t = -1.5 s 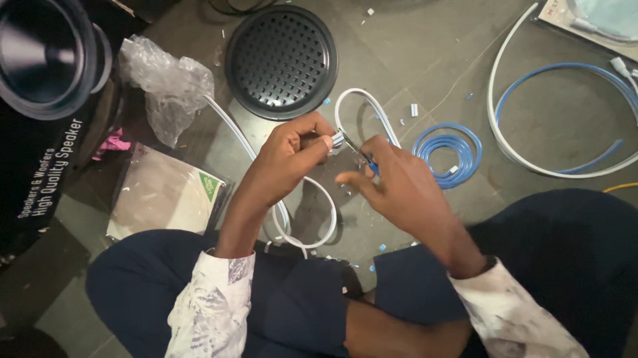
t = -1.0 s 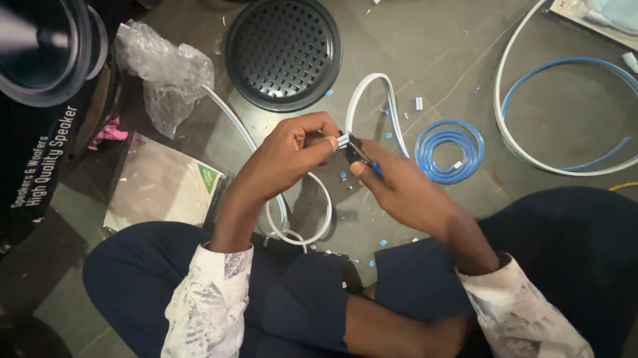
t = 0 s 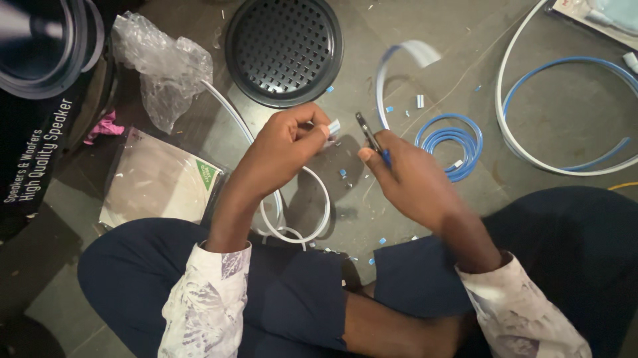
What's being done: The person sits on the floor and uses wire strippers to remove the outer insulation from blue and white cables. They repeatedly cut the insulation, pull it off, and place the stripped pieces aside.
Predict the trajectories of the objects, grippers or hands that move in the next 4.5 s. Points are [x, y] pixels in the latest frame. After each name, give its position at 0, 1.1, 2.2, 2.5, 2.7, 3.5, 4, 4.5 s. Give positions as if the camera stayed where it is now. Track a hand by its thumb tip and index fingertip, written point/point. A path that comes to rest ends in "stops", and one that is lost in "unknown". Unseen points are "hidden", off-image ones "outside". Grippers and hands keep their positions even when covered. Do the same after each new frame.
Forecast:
blue-handled wire cutters: [375, 142] hidden [370, 197] [370, 197] [370, 197] [370, 197] [360, 203] [352, 208]
long white and blue cable length: [295, 209] [382, 110] [550, 101] [562, 98] [564, 111] [613, 104] stops
small coil of blue cable: [449, 147] [449, 147] [449, 147] [449, 147] [449, 147] [413, 161] [433, 153] [433, 150]
left hand: [327, 128]/[329, 137] [170, 79]/[174, 79] [313, 131]/[320, 132] [314, 130]/[320, 133] [315, 131]/[319, 133] [357, 142]/[350, 102] [271, 96]/[285, 86] [275, 91]/[288, 82]
right hand: [363, 155]/[378, 152] [365, 130]/[365, 141] [494, 145]/[503, 133] [508, 144]/[518, 131] [499, 127]/[518, 124] [394, 113]/[392, 101] [353, 215]/[346, 180] [358, 232]/[341, 205]

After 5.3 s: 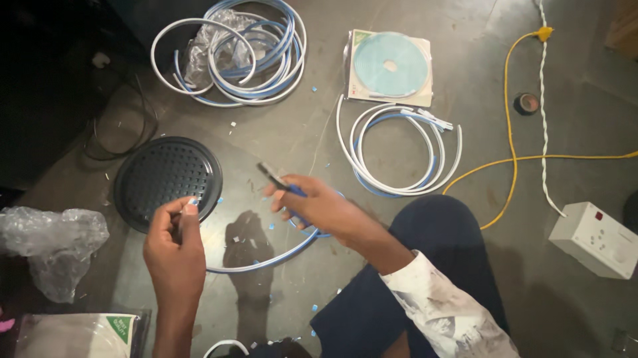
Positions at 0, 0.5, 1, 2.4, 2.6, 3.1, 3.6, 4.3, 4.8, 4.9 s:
blue-handled wire cutters: [285, 187] [271, 214] [270, 217] [272, 211] [273, 210] [276, 211] [265, 211] [263, 191] stops
small coil of blue cable: [314, 227] [319, 217] [318, 219] [320, 217] [319, 218] [322, 218] [300, 246] stops
left hand: [192, 211]/[193, 206] [209, 215]/[208, 217] [213, 221]/[213, 212] [225, 218]/[225, 214] [228, 219]/[227, 215] [231, 219]/[232, 214] [221, 209]/[234, 211] [225, 213]/[235, 222] [223, 216]/[237, 226] [223, 218]/[236, 226]
right hand: [277, 197]/[267, 194] [263, 223]/[259, 225] [259, 225]/[259, 228] [263, 219]/[267, 222] [265, 218]/[268, 223] [267, 218]/[268, 221] [273, 218]/[248, 191] [288, 211]/[242, 193] [286, 208]/[238, 198] [280, 207]/[237, 200]

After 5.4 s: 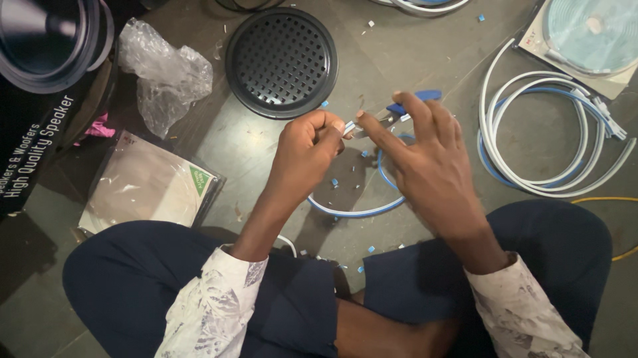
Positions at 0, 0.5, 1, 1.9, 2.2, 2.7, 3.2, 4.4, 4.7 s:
blue-handled wire cutters: [396, 111] [376, 150] [380, 153] [402, 120] [401, 118] [402, 114] [390, 160] [377, 163] [376, 164]
small coil of blue cable: [386, 184] [383, 190] [406, 172] [391, 180] [390, 180] [390, 179] [382, 183] [397, 168] [396, 166]
left hand: [339, 126]/[344, 138] [336, 125]/[337, 135] [347, 134]/[355, 126] [353, 129]/[360, 139] [352, 130]/[359, 141] [349, 133]/[353, 146] [353, 146]/[355, 133] [350, 142]/[354, 133] [348, 145]/[354, 134]
right hand: [387, 154]/[361, 119] [377, 161]/[376, 140] [370, 162]/[372, 144] [416, 154]/[385, 98] [414, 153]/[384, 97] [406, 154]/[381, 104] [377, 168]/[374, 157] [369, 170]/[370, 160] [366, 171]/[372, 159]

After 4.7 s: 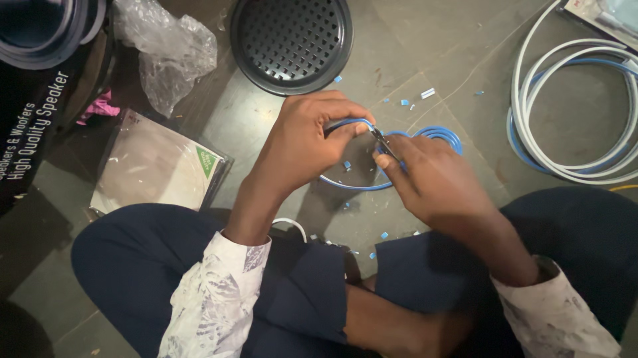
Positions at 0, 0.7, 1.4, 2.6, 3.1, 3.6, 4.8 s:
blue-handled wire cutters: [391, 151] [400, 145] [419, 148] [447, 100] [446, 111] [437, 125] [427, 122]
small coil of blue cable: [414, 154] [398, 162] [413, 163] [409, 165] [403, 163] stops
left hand: [361, 130]/[368, 118] [366, 124]/[370, 119] [391, 142]/[370, 142] [368, 94]/[354, 86] [380, 125]/[378, 115] [379, 147]/[375, 135] [385, 133]/[383, 128]
right hand: [380, 158]/[386, 145] [389, 155]/[400, 153] [406, 161]/[413, 165] [434, 96]/[415, 107] [416, 116]/[408, 106] [406, 143]/[401, 141] [399, 127]/[401, 128]

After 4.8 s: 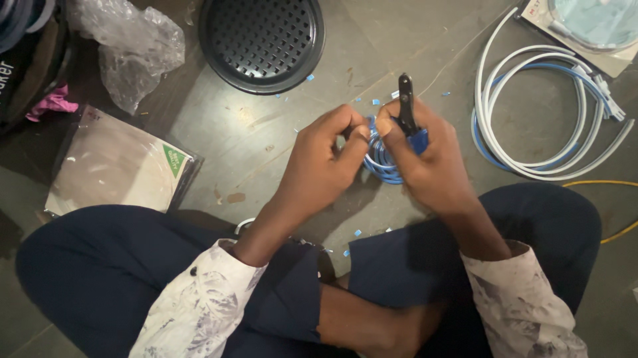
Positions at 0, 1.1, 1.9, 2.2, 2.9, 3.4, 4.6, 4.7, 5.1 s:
blue-handled wire cutters: [410, 119] [388, 134] [383, 136] [382, 136] [381, 132] [382, 138] [451, 103] [461, 94] [430, 109]
small coil of blue cable: [384, 159] [370, 168] [366, 171] [364, 170] [363, 171] [362, 173] [386, 162] stops
left hand: [368, 130]/[366, 126] [361, 116]/[355, 121] [363, 119]/[359, 127] [366, 122]/[361, 134] [368, 126]/[363, 140] [366, 130]/[364, 145] [352, 109]/[356, 116] [353, 115]/[360, 119] [356, 123]/[363, 116]
right hand: [382, 124]/[384, 125] [378, 144]/[377, 125] [372, 143]/[374, 126] [376, 145]/[374, 128] [374, 146]/[372, 126] [377, 150]/[378, 128] [438, 95]/[421, 100] [439, 86]/[429, 84] [423, 118]/[426, 74]

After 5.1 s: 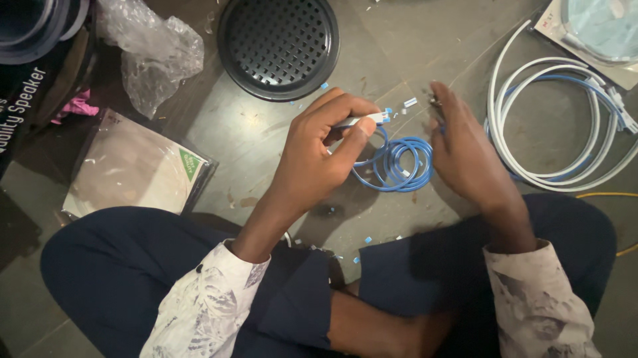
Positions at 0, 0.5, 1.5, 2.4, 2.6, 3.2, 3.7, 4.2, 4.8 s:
blue-handled wire cutters: [439, 114] [426, 107] [423, 112] [411, 144] [411, 143] [409, 127] [391, 115] [396, 120] [410, 125]
small coil of blue cable: [400, 164] [391, 165] [388, 163] [387, 168] [388, 169] [392, 165] [378, 161] [379, 164] [387, 166]
left hand: [368, 125]/[375, 119] [368, 125]/[377, 121] [367, 130]/[385, 126] [383, 142]/[372, 140] [400, 144]/[367, 137] [411, 127]/[365, 138] [398, 115]/[353, 106] [359, 102]/[363, 109] [400, 128]/[360, 125]
right hand: [431, 124]/[436, 80] [418, 139]/[406, 72] [401, 137]/[393, 90] [399, 147]/[402, 135] [400, 149]/[400, 136] [403, 136]/[401, 125] [379, 122]/[368, 123] [393, 116]/[399, 111] [399, 130]/[404, 117]

